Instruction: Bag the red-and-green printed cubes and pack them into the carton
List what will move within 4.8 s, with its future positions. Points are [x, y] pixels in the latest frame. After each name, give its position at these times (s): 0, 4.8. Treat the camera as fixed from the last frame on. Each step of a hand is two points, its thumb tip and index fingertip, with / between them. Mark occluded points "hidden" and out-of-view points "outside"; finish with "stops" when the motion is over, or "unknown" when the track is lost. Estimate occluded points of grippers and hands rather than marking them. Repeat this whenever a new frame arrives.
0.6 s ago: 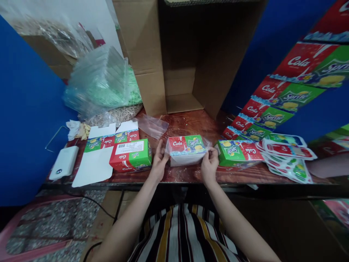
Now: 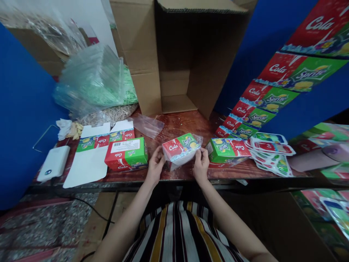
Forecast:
left hand: [167, 155]/[162, 146] [116, 115]/[119, 117]

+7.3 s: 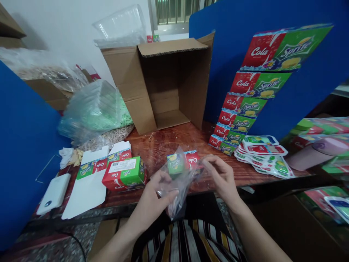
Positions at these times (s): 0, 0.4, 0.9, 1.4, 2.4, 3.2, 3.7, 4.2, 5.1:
clear plastic bag: [178, 185] [176, 189] [176, 202] [176, 219] [179, 217] [177, 208] [176, 226] [176, 233] [180, 154]
left hand: [178, 191]/[171, 184] [176, 190]/[170, 187] [173, 196]/[161, 169] [186, 217]/[181, 213] [183, 194]/[198, 194] [178, 187]/[183, 197] [185, 205]/[189, 207] [176, 204]/[170, 205] [169, 148]/[166, 153]
right hand: [206, 163]/[201, 165] [198, 165]/[196, 157] [190, 187]/[186, 189] [191, 183]/[190, 184] [213, 178]/[213, 178] [220, 179]/[221, 181] [210, 181]/[197, 183] [199, 208]/[201, 210] [192, 148]/[194, 149]

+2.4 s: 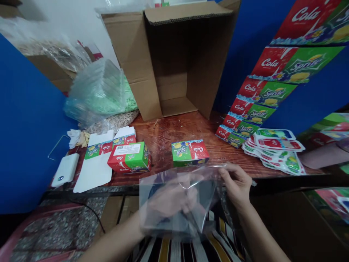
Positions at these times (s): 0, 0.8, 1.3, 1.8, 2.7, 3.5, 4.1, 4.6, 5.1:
clear plastic bag: [181, 202] [180, 193] [178, 209] [178, 215] [186, 142] [188, 148] [188, 150] [193, 149] [193, 146]
left hand: [187, 181]/[202, 183] [183, 174]/[187, 184] [187, 192]/[191, 194] [179, 190]/[172, 190] [175, 136]/[171, 140] [170, 145]/[168, 150] [176, 164]/[171, 150] [175, 168]/[171, 155] [185, 167]/[166, 141]
right hand: [219, 169]/[220, 168] [227, 170]/[228, 172] [217, 171]/[202, 172] [202, 195]/[204, 197] [199, 136]/[200, 138] unknown

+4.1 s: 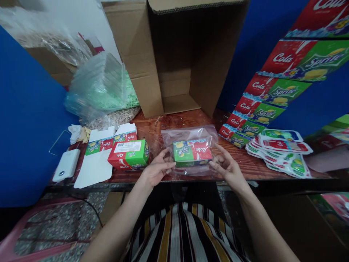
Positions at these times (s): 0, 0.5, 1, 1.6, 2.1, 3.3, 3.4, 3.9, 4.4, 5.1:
red-and-green printed cube box: [192, 153] [192, 153] [193, 153] [192, 153] [191, 152] [191, 154] [191, 158] [180, 171] [172, 170] [175, 171]
clear plastic bag: [190, 149] [195, 148] [195, 146] [195, 146] [193, 145] [192, 146] [191, 154] [180, 168] [170, 169] [172, 168]
left hand: [177, 164]/[173, 149] [177, 168]/[172, 154] [187, 167]/[168, 140] [187, 166]/[175, 145] [188, 166]/[176, 144] [189, 159]/[180, 147] [186, 153]/[183, 149] [167, 164]/[181, 172] [170, 177]/[180, 181] [168, 174]/[181, 181]
right hand: [211, 162]/[214, 144] [204, 167]/[206, 154] [213, 158]/[217, 137] [196, 167]/[197, 151] [194, 164]/[196, 150] [196, 154]/[195, 148] [200, 150]/[195, 150] [204, 173]/[196, 166] [190, 170]/[188, 169] [193, 174]/[190, 170]

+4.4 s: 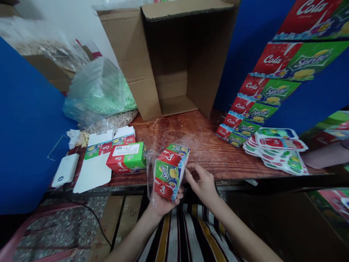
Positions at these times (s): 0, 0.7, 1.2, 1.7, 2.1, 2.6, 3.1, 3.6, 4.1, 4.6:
red-and-green printed cube box: [171, 172] [173, 172] [184, 173] [190, 177] [189, 174] [188, 168] [192, 167] [191, 164] [189, 170] [191, 165]
clear plastic bag: [168, 170] [170, 170] [184, 173] [190, 179] [190, 178] [191, 177] [195, 177] [195, 176] [193, 187] [194, 184]
left hand: [168, 179]/[179, 182] [167, 176]/[179, 182] [169, 170]/[175, 168] [162, 178]/[172, 173] [174, 193]/[171, 183] [175, 188]/[174, 195] [179, 189]/[177, 198] [181, 186]/[178, 190] [177, 195]/[175, 204] [177, 185]/[173, 187]
right hand: [187, 171]/[185, 170] [190, 174]/[188, 171] [203, 180]/[199, 178] [202, 205]/[212, 179] [198, 194]/[210, 172] [211, 186]/[208, 177] [211, 188]/[217, 176] [203, 181]/[209, 167] [215, 193]/[210, 188] [213, 187]/[209, 185]

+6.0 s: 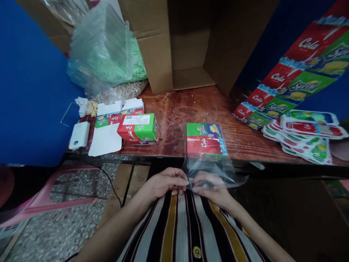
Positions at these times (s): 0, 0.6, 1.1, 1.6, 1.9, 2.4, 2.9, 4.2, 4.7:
red-and-green printed cube box: [206, 140] [206, 140] [206, 140] [206, 140] [206, 140] [206, 140] [206, 140] [208, 142] [206, 118]
clear plastic bag: [210, 159] [209, 158] [208, 159] [208, 156] [209, 156] [207, 158] [209, 157] [214, 154] [209, 124]
left hand: [188, 184]/[186, 183] [184, 184]/[181, 185] [183, 191]/[180, 186] [189, 190]/[186, 187] [190, 188]/[186, 186] [188, 185]/[185, 185] [189, 178]/[185, 178] [193, 168]/[194, 166] [190, 127]/[189, 129]
right hand: [194, 189]/[193, 185] [185, 194]/[185, 189] [183, 193]/[184, 192] [190, 191]/[195, 194] [190, 190]/[196, 194] [223, 183]/[224, 186] unknown

